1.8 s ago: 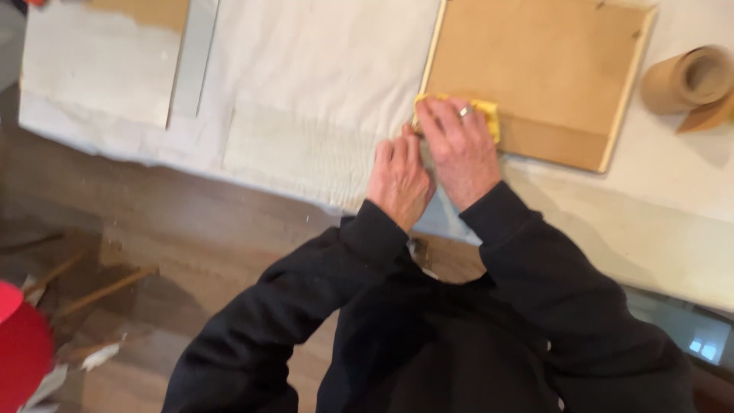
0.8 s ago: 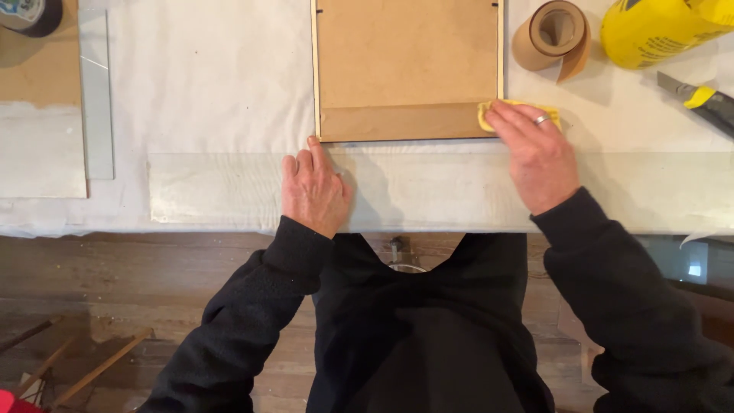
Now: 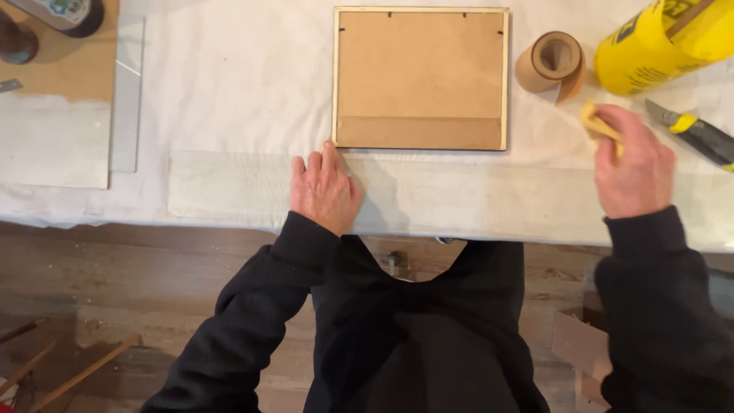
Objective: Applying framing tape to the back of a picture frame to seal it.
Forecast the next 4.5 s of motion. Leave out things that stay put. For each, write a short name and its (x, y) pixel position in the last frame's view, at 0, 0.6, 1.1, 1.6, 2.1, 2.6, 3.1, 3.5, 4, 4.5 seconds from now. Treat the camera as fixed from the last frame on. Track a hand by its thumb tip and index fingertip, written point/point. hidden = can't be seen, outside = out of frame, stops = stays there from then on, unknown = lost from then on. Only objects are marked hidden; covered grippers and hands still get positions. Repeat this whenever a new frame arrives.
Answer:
wooden picture frame with brown backing: (421, 78) (421, 78) (423, 58) outside (434, 64) (432, 74) stops
yellow cloth: (599, 124) (599, 148) stops
roll of brown paper tape: (550, 62) (550, 62) (550, 62) (550, 62) (550, 62) (550, 62) (550, 62) (577, 78) (437, 124) (411, 117)
left hand: (350, 182)/(332, 165) (429, 164)/(432, 155) (423, 156)/(420, 142) outside outside (432, 8)/(427, 10) (548, 97)/(567, 22) (582, 108)/(576, 35) (390, 114)/(397, 109) (338, 126)/(326, 104)
right hand: (605, 137)/(604, 117) (443, 55)/outside (394, 15)/outside (464, 155)/(504, 107) (449, 171)/(447, 151) (458, 152)/(447, 140) (502, 201)/(486, 191) (526, 186)/(556, 150) (421, 150)/(435, 98) (411, 143)/(408, 97)

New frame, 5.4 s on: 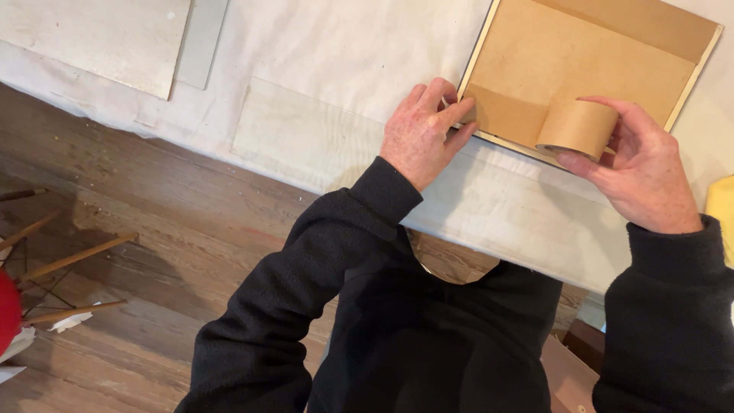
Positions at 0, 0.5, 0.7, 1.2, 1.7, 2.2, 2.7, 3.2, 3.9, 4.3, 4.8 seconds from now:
roll of brown paper tape: (577, 130) (580, 128) (579, 130) (578, 134) (583, 134) (579, 133) (707, 197) (709, 192) (694, 199) stops
left hand: (471, 127)/(469, 108) (473, 127)/(473, 107) (473, 127)/(473, 106) (468, 122)/(474, 109) (468, 123)/(477, 109) (470, 115)/(470, 111) (477, 116)/(475, 111) (471, 116)/(473, 110) (457, 112)/(470, 100) (465, 117)/(476, 105) (477, 132)/(491, 124)
right hand: (561, 160)/(580, 102) (564, 161)/(583, 103) (564, 162)/(585, 103) (566, 164)/(583, 110) (568, 164)/(587, 112) (571, 165)/(591, 116) (670, 214)/(710, 171) (672, 213)/(703, 166) (557, 166)/(561, 146) (583, 167)/(582, 160) (630, 191)/(636, 186)

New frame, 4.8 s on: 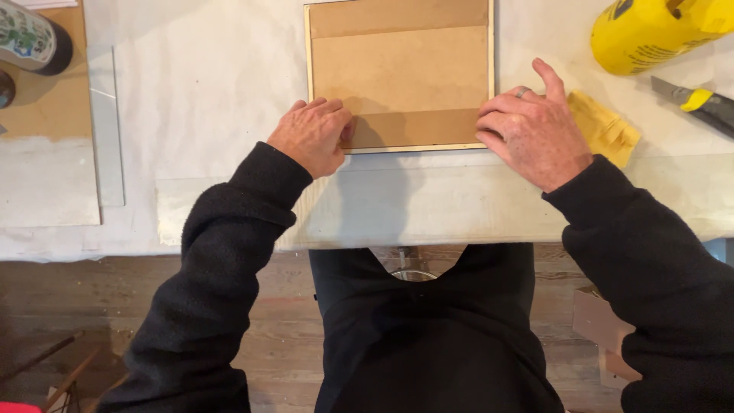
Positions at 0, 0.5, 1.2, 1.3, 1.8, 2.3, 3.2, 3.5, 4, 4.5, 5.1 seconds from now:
roll of brown paper tape: (531, 120) (531, 120) (531, 120) (531, 120) (531, 120) (531, 120) (531, 120) (531, 120) (531, 120) (549, 109) (545, 121)
left hand: (335, 146)/(342, 136) (452, 149)/(467, 130) (460, 166)/(471, 122) (459, 166)/(470, 123) (460, 166)/(471, 121) (460, 167)/(471, 122) (460, 168)/(471, 122) (460, 170)/(471, 123) (468, 145)/(472, 115) (488, 140)/(494, 105) (502, 224)/(493, 185)
right hand: (481, 136)/(485, 130) (487, 133)/(493, 126) (493, 114)/(505, 103) (492, 113)/(505, 104) (495, 117)/(509, 107) (494, 111)/(507, 103) (492, 114)/(505, 103) (491, 115)/(502, 102) (522, 92)/(545, 72) (536, 127)/(569, 84) (536, 138)/(545, 90)

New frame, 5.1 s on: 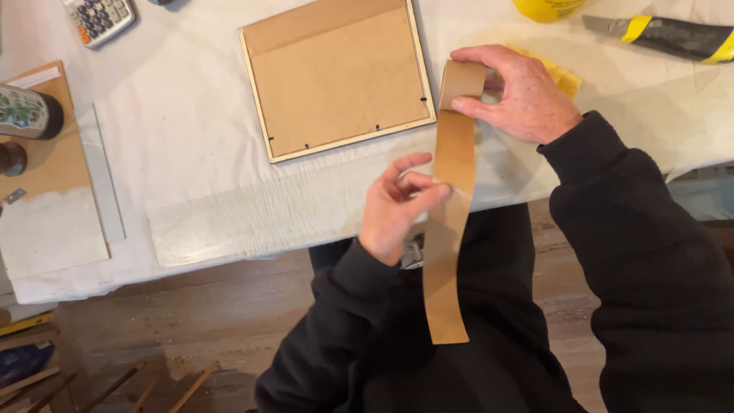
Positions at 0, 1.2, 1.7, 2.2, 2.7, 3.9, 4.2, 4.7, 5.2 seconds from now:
roll of brown paper tape: (463, 86) (478, 26) stops
left hand: (444, 193)/(434, 158) (453, 175)/(445, 142) (454, 168)/(453, 145) (458, 161)/(454, 147) (468, 134)/(456, 121) (464, 129)/(461, 127) (468, 131)/(465, 129) (452, 125)/(452, 122) (451, 126)/(451, 121)
right hand: (459, 104)/(457, 56) (467, 169)/(472, 143) (467, 163)/(470, 143) (470, 158)/(471, 141) (483, 122)/(482, 108) (477, 128)/(476, 114) (480, 122)/(482, 117) (496, 128)/(498, 104) (483, 129)/(483, 107)

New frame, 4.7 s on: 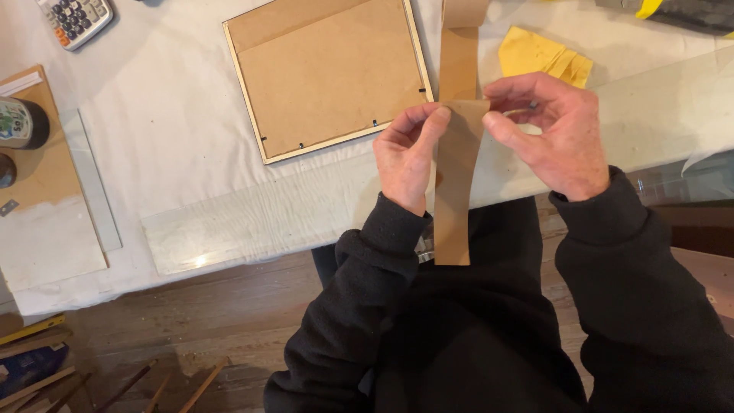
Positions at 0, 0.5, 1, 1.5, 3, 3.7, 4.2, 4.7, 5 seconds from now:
left hand: (442, 115)/(443, 111) (441, 116)/(441, 110) (452, 120)/(450, 116) (433, 109)/(432, 104) (451, 115)/(442, 102) (424, 117)/(423, 102) (450, 126)/(447, 120) (453, 126)/(450, 122) (458, 126)/(456, 112)
right hand: (489, 116)/(489, 90) (474, 119)/(473, 94) (484, 109)/(489, 104) (494, 109)/(494, 87) (480, 115)/(481, 108) (479, 122)/(479, 115) (468, 117)/(472, 113) (489, 121)/(494, 109) (475, 126)/(478, 111)

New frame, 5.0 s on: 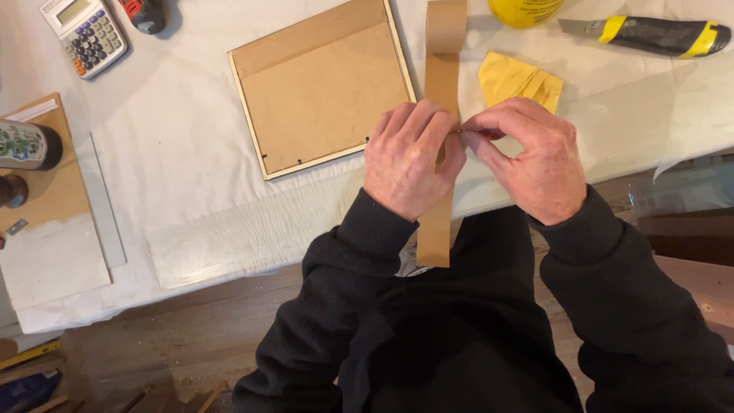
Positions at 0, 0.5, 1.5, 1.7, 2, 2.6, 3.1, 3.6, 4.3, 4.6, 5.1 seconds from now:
black and yellow utility knife: (649, 34) (649, 34) (673, 53) (583, 119) (548, 111) (541, 100) (553, 100) (557, 103) (552, 105) (553, 106) (548, 105)
left hand: (453, 141)/(451, 128) (439, 141)/(434, 124) (423, 130)/(420, 116) (425, 126)/(422, 113) (433, 125)/(431, 111) (453, 130)/(449, 110) (456, 133)/(453, 112) (456, 139)/(455, 116) (458, 146)/(452, 120) (459, 149)/(454, 120) (458, 153)/(452, 118)
right hand: (469, 140)/(472, 127) (475, 138)/(478, 130) (650, 83)/(667, 45) (572, 143)/(572, 106) (533, 135)/(515, 100) (524, 123)/(513, 88) (541, 123)/(531, 83) (545, 122)/(529, 85) (544, 126)/(526, 92) stops

